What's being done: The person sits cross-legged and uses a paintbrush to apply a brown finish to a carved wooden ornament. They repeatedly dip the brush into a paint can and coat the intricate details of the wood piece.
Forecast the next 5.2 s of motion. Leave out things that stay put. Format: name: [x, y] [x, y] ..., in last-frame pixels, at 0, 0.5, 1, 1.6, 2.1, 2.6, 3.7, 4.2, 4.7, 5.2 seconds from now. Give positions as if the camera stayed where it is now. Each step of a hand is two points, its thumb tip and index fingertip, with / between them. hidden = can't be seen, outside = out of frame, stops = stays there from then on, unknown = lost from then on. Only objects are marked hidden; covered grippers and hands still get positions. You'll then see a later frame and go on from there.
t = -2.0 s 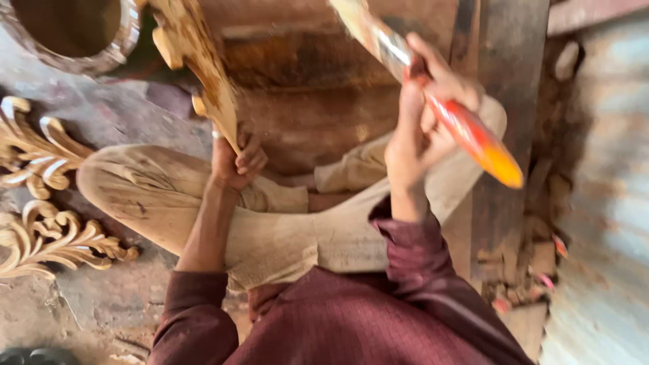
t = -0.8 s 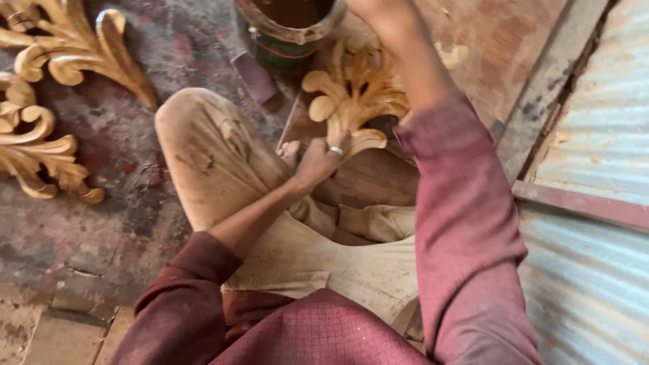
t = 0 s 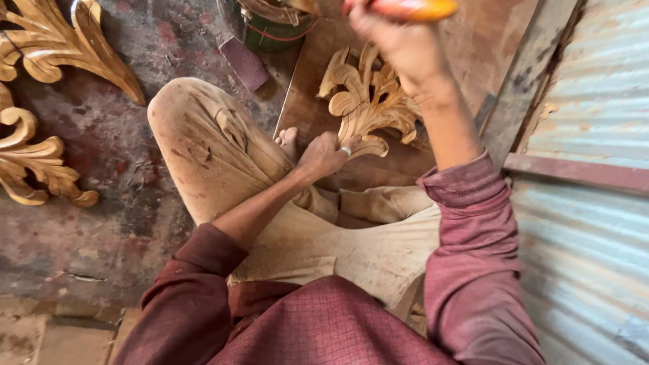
paintbrush with red and yellow handle: [370, 6] [485, 116] [548, 180] [516, 132] [551, 143] [549, 145] [503, 154] [518, 156] [501, 155] [539, 173]
carved wooden leaf ornament: [370, 99] [384, 109] [363, 93] [371, 97] [382, 94] [379, 96] [365, 111] [370, 104] [369, 100] [355, 71]
left hand: [356, 138]/[342, 153] [355, 140]/[335, 166] [330, 122]/[332, 154] [335, 126]/[337, 152] [336, 127]/[333, 159] [333, 128]/[332, 156] [310, 136]/[291, 134] [328, 132]/[309, 121] [323, 130]/[307, 124] [306, 126]/[303, 150]
right hand: [361, 13]/[359, 8] [504, 114]/[496, 107] [558, 196]/[567, 187] [521, 142]/[536, 143] [543, 144]/[554, 147] [549, 148]/[556, 143] [501, 148]/[503, 150] [507, 143]/[502, 144] [489, 143]/[495, 144] [554, 186]/[551, 175]

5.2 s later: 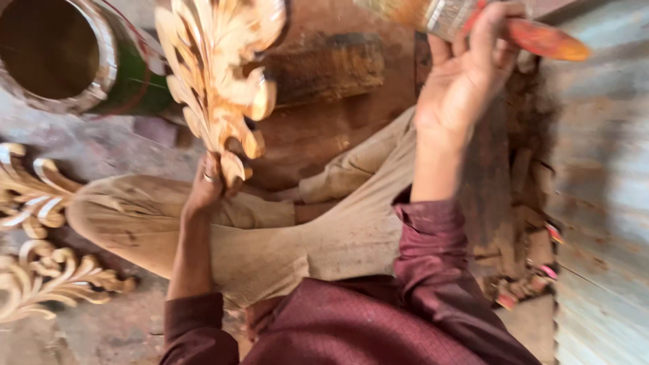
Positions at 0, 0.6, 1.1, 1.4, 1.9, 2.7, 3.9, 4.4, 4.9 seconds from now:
paintbrush with red and yellow handle: [475, 20] [402, 4] [493, 41] [438, 58] [423, 70] [393, 43] [394, 129] [310, 174] [312, 163]
carved wooden leaf ornament: [221, 71] [242, 76] [258, 82] [249, 89] [270, 91] [271, 89] [220, 103] [273, 112] [264, 98]
left hand: [211, 153]/[237, 168] [219, 157]/[250, 171] [237, 148]/[245, 163] [245, 150]/[233, 161] [244, 146]/[230, 146] [249, 143]/[232, 150] [215, 160]/[219, 155] [242, 156]/[230, 145] [245, 149]/[236, 146]
right hand: [497, 26]/[503, 6] outside [512, 49]/[519, 41] [413, 53]/[423, 54] [401, 57]/[424, 49] [409, 41]/[418, 43] [448, 163]/[408, 146] [300, 176]/[325, 166] [324, 185]/[324, 173]

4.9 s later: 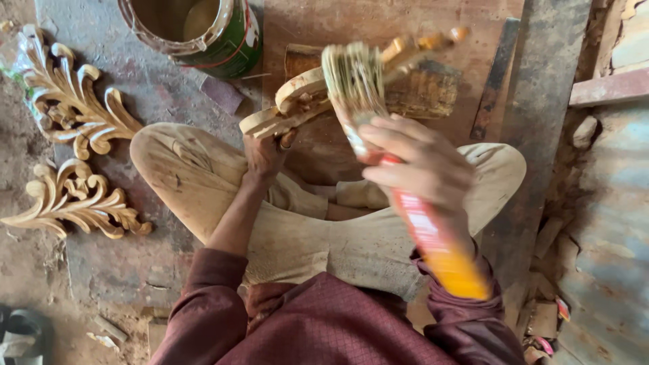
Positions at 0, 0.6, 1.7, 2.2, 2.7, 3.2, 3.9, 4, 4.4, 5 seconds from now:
paintbrush with red and yellow handle: [385, 162] [410, 144] [348, 157] [322, 153] [507, 43] [533, 59] [496, 70] [482, 58] [498, 92] [402, 109]
carved wooden leaf ornament: [330, 86] [314, 77] [341, 75] [346, 76] [339, 59] [339, 91] [318, 78] [316, 71] [329, 58] [310, 54]
left hand: [296, 129]/[287, 124] [288, 124]/[279, 128] [293, 119]/[289, 104] [291, 117]/[290, 110] [302, 116]/[288, 120] [292, 117]/[284, 115] [297, 117]/[284, 113] [298, 116]/[287, 111] [304, 106]/[288, 104] [304, 104]/[290, 103]
right hand: [394, 187]/[392, 176] [417, 150]/[439, 146] [328, 161]/[330, 165] [310, 164]/[311, 155] [508, 41]/[514, 32] [544, 59]/[539, 53] [501, 58]/[505, 54] [500, 60]/[504, 58] [497, 89]/[495, 91] [395, 112]/[407, 110]

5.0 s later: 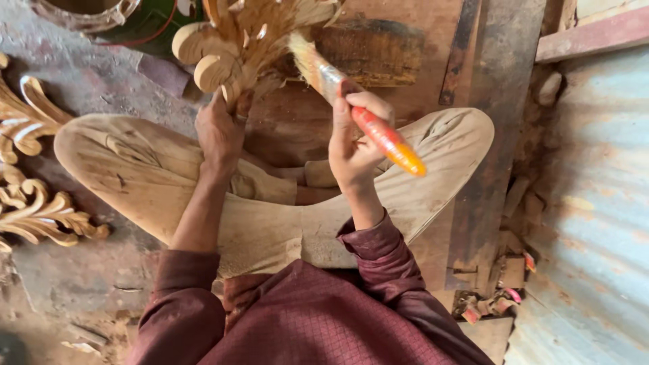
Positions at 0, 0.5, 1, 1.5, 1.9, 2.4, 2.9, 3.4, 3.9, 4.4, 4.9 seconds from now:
paintbrush with red and yellow handle: [350, 99] [296, 91] [305, 65] [335, 72] [370, 77] [434, 111] [413, 116] [422, 120] [315, 99] [359, 70] [393, 40]
carved wooden leaf ornament: [248, 39] [248, 43] [279, 31] [284, 34] [280, 39] [227, 61] [202, 65] [297, 48] [283, 56] [284, 63] [269, 57]
left hand: [249, 95]/[233, 95] [257, 101]/[237, 94] [258, 116]/[237, 90] [253, 121]/[240, 90] [257, 117]/[239, 89] [212, 96]/[247, 120] [215, 105]/[225, 145] [268, 165]/[264, 179] [262, 116]/[259, 151] [259, 119]/[262, 151] [259, 125]/[250, 144]
right hand: [342, 103]/[354, 100] [287, 94]/[296, 88] [300, 58]/[313, 53] [325, 66]/[337, 59] [365, 73]/[374, 69] [441, 107]/[443, 107] [411, 114]/[418, 111] [418, 119]/[429, 116] [313, 103]/[323, 97] [339, 62]/[351, 58] [362, 25]/[368, 24]

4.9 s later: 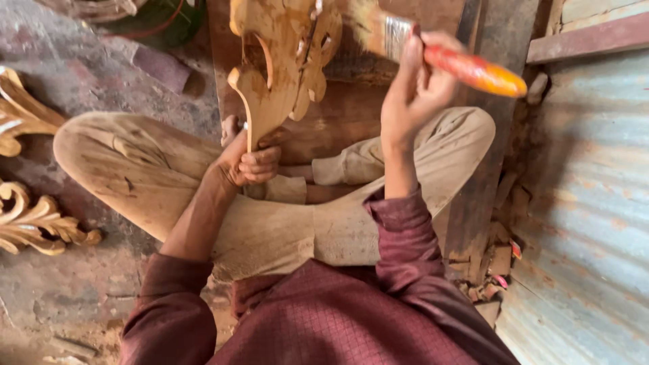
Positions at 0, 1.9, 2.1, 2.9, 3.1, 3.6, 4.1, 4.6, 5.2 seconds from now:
paintbrush with red and yellow handle: [421, 48] hidden hidden [454, 78] [374, 136] [455, 107] [395, 129] [441, 113] [417, 102]
carved wooden leaf ornament: [284, 56] [311, 60] [312, 58] [282, 44] [291, 45] [312, 23] [372, 43] [383, 33] [366, 36]
left hand: [270, 124]/[261, 144] [306, 121]/[287, 124] [292, 124]/[277, 123] [265, 120]/[250, 93] [275, 116]/[260, 92] [296, 85]/[294, 72] [291, 83]/[318, 32] [308, 73]/[341, 21] [300, 58]/[330, 15]

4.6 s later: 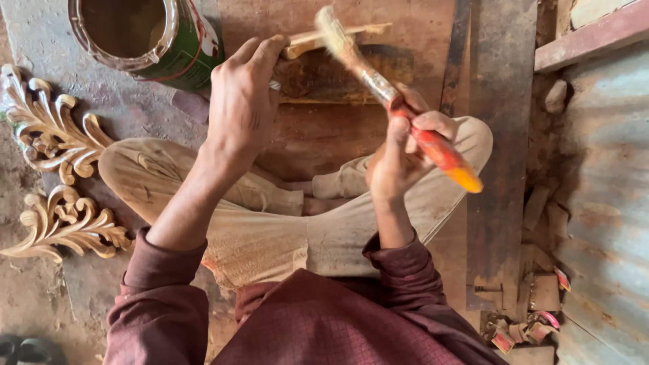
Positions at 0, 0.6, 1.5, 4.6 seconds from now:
paintbrush with red and yellow handle: [398, 104] [375, 97] [420, 122] [426, 71]
carved wooden leaf ornament: [324, 39] [318, 45] [190, 40] hidden
left hand: [266, 80]/[282, 33] [264, 71]/[279, 31] [115, 57]/[107, 41] unknown
right hand: [379, 122]/[400, 120] [360, 106]/[370, 101] [424, 129]/[447, 134] [436, 79]/[447, 69]

